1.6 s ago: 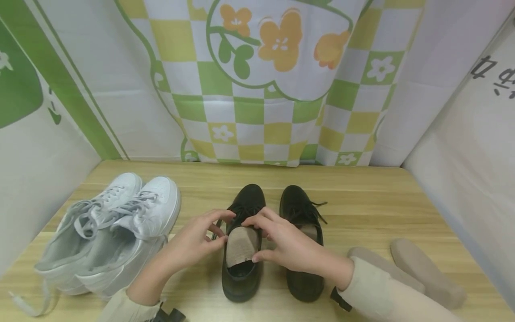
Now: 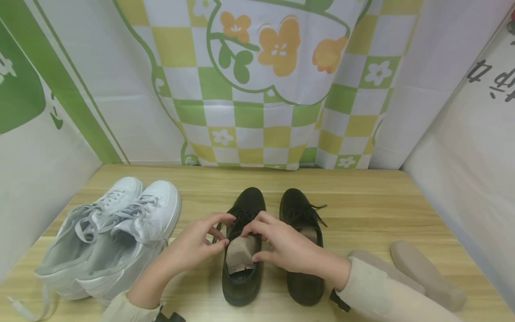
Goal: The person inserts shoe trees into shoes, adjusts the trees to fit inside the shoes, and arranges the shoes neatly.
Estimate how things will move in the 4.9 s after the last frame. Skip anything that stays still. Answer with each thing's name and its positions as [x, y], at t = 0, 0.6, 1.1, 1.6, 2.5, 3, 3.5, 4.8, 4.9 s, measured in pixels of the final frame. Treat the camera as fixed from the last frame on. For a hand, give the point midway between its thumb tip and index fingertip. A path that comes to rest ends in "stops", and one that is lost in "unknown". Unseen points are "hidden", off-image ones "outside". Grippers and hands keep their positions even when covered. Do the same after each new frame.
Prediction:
right hand: [241, 246] [240, 248] [238, 250] [237, 250] [236, 248] [236, 244] [237, 240] [238, 234] [239, 234]

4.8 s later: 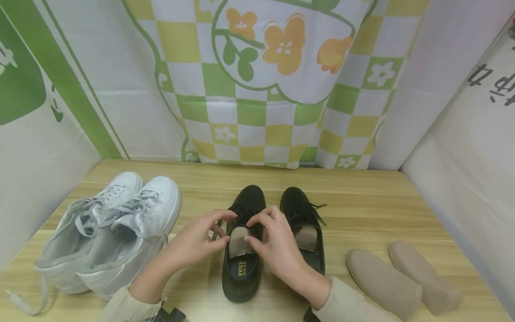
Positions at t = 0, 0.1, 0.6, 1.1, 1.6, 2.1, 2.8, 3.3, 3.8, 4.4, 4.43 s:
beige shoe tree: [239, 242] [239, 242] [240, 241] [241, 241] [240, 240] [241, 239] [244, 239] [244, 239] [251, 238] [262, 235] [262, 235]
black lace-up shoe: [244, 242] [244, 242] [244, 242] [244, 242] [244, 242] [244, 242] [244, 242] [244, 242] [252, 241] [261, 239] [262, 239]
left hand: [227, 226] [227, 226] [228, 227] [229, 227] [229, 227] [229, 226] [225, 236] [226, 233] [233, 232] [244, 230] [244, 230]
right hand: [239, 232] [240, 231] [239, 230] [240, 230] [240, 230] [240, 231] [274, 235] [307, 231] [309, 231] stops

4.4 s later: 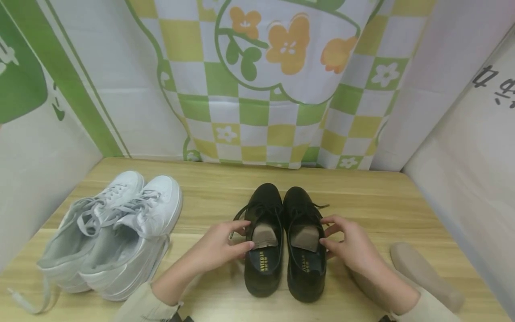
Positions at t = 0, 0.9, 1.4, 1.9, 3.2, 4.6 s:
beige shoe tree: [264, 236] [280, 221] [290, 211] [300, 205] [317, 203] [319, 204]
black lace-up shoe: [264, 240] [278, 225] [288, 216] [297, 210] [313, 208] [314, 209]
black lace-up shoe: [304, 243] [314, 231] [323, 221] [331, 213] [347, 212] [350, 212]
left hand: [246, 230] [261, 216] [272, 207] [281, 202] [299, 200] [239, 219]
right hand: [312, 229] [321, 219] [328, 209] [335, 200] [351, 199] [304, 202]

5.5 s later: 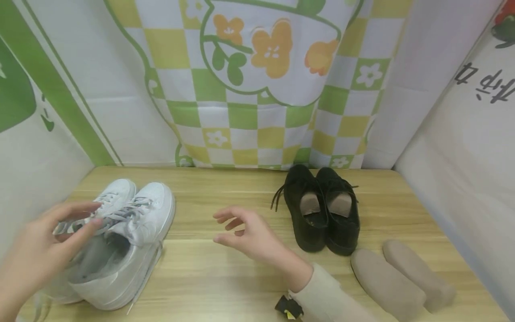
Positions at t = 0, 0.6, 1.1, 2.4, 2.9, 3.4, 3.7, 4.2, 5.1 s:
white sneaker: [80, 234] [80, 234] [76, 240] [90, 241] [99, 239] [117, 239] [130, 239] [150, 237] [192, 235]
white sneaker: [127, 245] [127, 245] [126, 245] [133, 244] [143, 243] [160, 243] [171, 242] [190, 242] [229, 240]
left hand: [98, 213] [56, 212] [65, 222] [68, 235] [80, 235] [98, 235] [112, 235] [134, 236] [179, 234]
right hand: [208, 225] [168, 229] [140, 236] [135, 237] [145, 236] [163, 235] [176, 236] [194, 236] [237, 235]

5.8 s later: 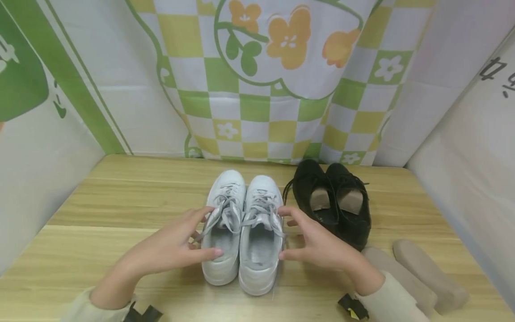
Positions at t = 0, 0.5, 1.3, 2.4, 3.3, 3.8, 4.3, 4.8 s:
white sneaker: [224, 227] [234, 227] [239, 228] stops
white sneaker: [262, 234] [272, 235] [278, 235] stops
left hand: [214, 227] [225, 227] [230, 227] [238, 213] [259, 223] stops
right hand: [270, 229] [281, 231] [286, 230] [293, 230] [330, 221] [372, 222] [412, 231] [427, 253]

